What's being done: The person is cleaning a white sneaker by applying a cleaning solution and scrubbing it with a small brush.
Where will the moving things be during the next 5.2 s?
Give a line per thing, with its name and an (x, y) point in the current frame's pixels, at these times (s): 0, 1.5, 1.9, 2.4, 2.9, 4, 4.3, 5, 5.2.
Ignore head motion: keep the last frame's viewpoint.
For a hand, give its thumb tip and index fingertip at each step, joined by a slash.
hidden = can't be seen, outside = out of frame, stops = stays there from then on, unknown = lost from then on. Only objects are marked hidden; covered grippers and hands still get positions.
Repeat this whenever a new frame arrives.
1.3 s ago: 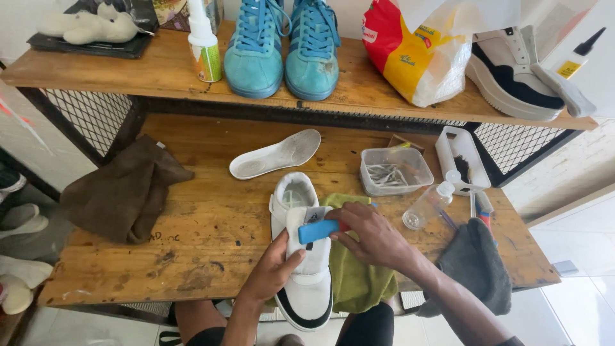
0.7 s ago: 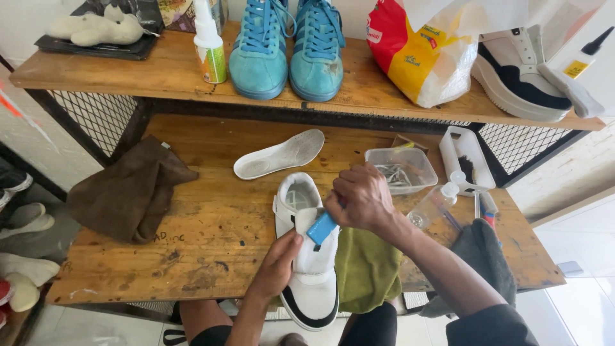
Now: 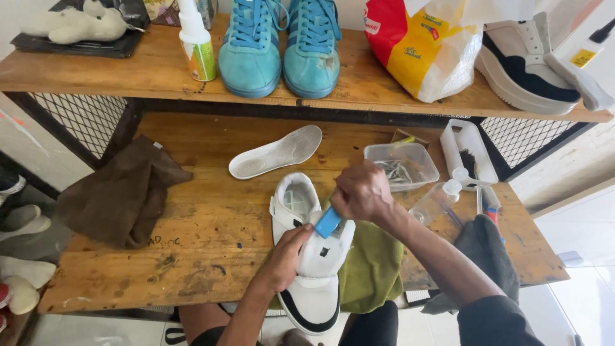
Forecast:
small blue scrub brush: (331, 220) (317, 256) (312, 238) (316, 248) (316, 255) (311, 244) (349, 232) (339, 236) (331, 256)
left hand: (305, 229)/(319, 226) (309, 230)/(307, 251) (301, 228)/(313, 233) (301, 232)/(315, 241) (302, 233)/(319, 245) (296, 232)/(308, 237) (292, 230)/(309, 222) (307, 230)/(321, 234) (306, 233)/(321, 236)
right hand: (342, 189)/(348, 199) (315, 225)/(326, 230) (326, 206)/(331, 217) (319, 216)/(329, 223) (314, 221)/(324, 225) (322, 213)/(330, 224) (368, 207)/(375, 222) (358, 209)/(357, 223) (346, 229)/(351, 241)

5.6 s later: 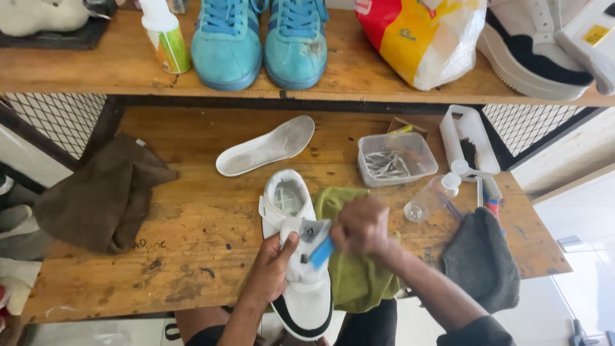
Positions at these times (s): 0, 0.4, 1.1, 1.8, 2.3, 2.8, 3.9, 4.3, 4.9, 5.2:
small blue scrub brush: (325, 250) (331, 232) (332, 234) (330, 235) (318, 247) (312, 231) (293, 259) (309, 244) (313, 294) (318, 281)
left hand: (298, 234)/(313, 233) (298, 234)/(312, 237) (297, 235)/(310, 237) (296, 234)/(310, 232) (296, 235)/(311, 241) (284, 233)/(299, 239) (275, 230)/(299, 209) (271, 229)/(293, 204) (269, 234)/(290, 206) (271, 237)/(292, 207)
right hand: (346, 222)/(350, 237) (350, 204)/(356, 216) (350, 207)/(356, 223) (351, 208)/(354, 223) (341, 219)/(346, 234) (335, 199)/(339, 217) (310, 229)/(317, 241) (332, 215)/(336, 230) (319, 260)/(334, 268) (339, 249)/(341, 266)

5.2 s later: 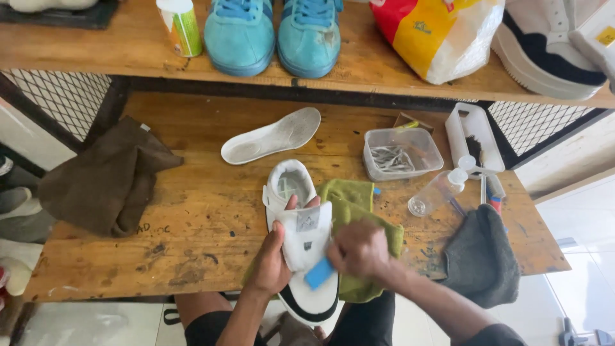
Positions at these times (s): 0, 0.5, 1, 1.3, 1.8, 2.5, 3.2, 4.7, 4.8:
white sneaker with black toe trim: (303, 241) (300, 238) (314, 219) (319, 213) (314, 210) (317, 212) (315, 208) (317, 211) (319, 213)
small blue scrub brush: (322, 271) (351, 222) (374, 280) (393, 236) (330, 248) (330, 176) (335, 224) (345, 216) (351, 197)
left hand: (277, 226)/(298, 197) (296, 232)/(312, 229) (287, 198)/(295, 188) (314, 202)/(325, 187) (300, 185)/(339, 180) (291, 206)/(329, 189) (343, 221)/(327, 208) (342, 231)/(334, 237) (343, 225)/(343, 213)
right hand: (344, 239)/(346, 256) (365, 197)/(381, 221) (347, 288)/(374, 273) (376, 251)/(395, 249) (337, 221)/(357, 232) (353, 156)/(355, 182) (351, 191)/(362, 204) (369, 186)/(373, 209) (379, 179)/(382, 200)

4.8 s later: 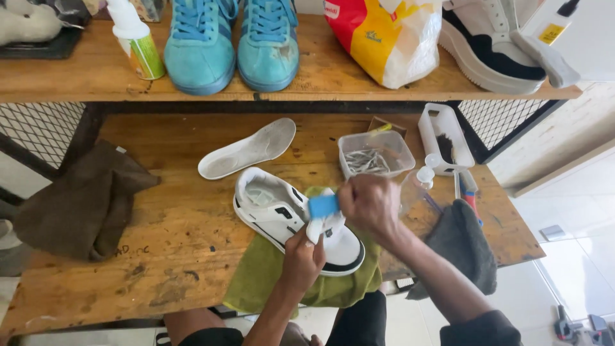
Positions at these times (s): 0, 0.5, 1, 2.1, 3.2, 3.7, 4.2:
small blue scrub brush: (326, 206) (316, 224) (335, 169) (359, 153) (310, 196) (318, 199) (310, 198)
left hand: (322, 233)/(322, 222) (314, 237)/(313, 236) (315, 236)/(314, 212) (288, 223)/(305, 205) (280, 220)/(299, 201) (276, 220)/(298, 196) (272, 220)/(298, 201)
right hand: (351, 186)/(355, 206) (338, 198)/(344, 215) (357, 157)/(367, 176) (367, 158)/(371, 166) (329, 168)/(334, 184) (339, 177)/(346, 192) (330, 176)/(333, 193)

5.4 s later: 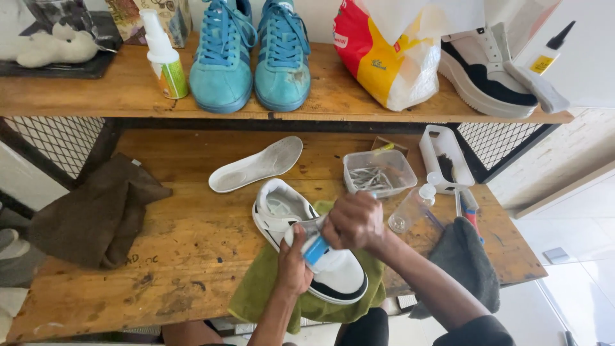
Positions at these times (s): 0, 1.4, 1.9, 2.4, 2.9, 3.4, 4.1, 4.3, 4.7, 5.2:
white sneaker with black toe trim: (308, 241) (302, 224) stops
small blue scrub brush: (318, 248) (366, 234) (338, 237) (334, 231) (326, 255) (309, 268) (321, 272) (344, 236) (329, 268) (319, 275)
left hand: (299, 227)/(314, 226) (307, 244)/(305, 223) (322, 246)/(331, 215) (324, 244)/(329, 242) (306, 233)/(317, 224) (300, 239)/(306, 239) (300, 239)/(325, 226) (298, 241)/(319, 225) (304, 242)/(330, 231) (300, 245)/(325, 240)
right hand: (330, 217)/(339, 228) (355, 259)/(369, 228) (349, 203)/(356, 215) (350, 203)/(354, 215) (334, 224)/(346, 230) (316, 237)/(327, 243) (346, 229)/(353, 243) (360, 210)/(366, 224) (341, 238)/(347, 251) (329, 242)/(338, 255)

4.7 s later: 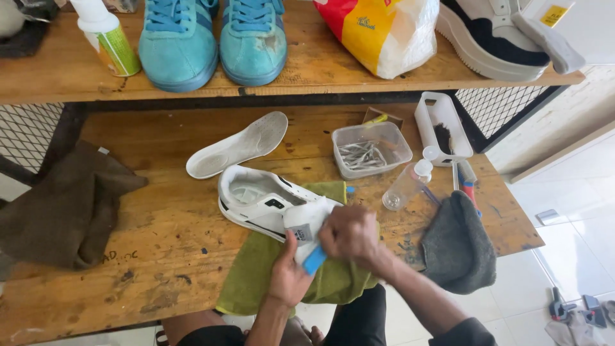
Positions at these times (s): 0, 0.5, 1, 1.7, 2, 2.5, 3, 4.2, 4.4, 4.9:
white sneaker with black toe trim: (285, 210) (285, 209) (286, 209) (285, 211) (284, 212) (283, 211) (285, 211) (261, 251) stops
small blue scrub brush: (316, 258) (305, 266) (308, 260) (309, 242) (308, 255) (323, 244) (314, 233) (365, 155) (357, 147) (354, 150)
left hand: (290, 231)/(317, 218) (286, 234)/(312, 227) (290, 237)/(312, 231) (284, 240)/(306, 232) (283, 242)/(303, 229) (279, 243)/(299, 223) (274, 239)/(291, 222) (231, 270)/(247, 232) (258, 245)/(266, 235) (274, 233)/(279, 220)
right hand: (329, 225)/(336, 238) (315, 231)/(326, 245) (318, 227)/(326, 237) (324, 215)/(329, 228) (320, 220)/(326, 232) (337, 210)/(339, 224) (326, 204)/(338, 213) (370, 175)/(374, 161) (370, 153)/(364, 148) (368, 155)/(361, 153)

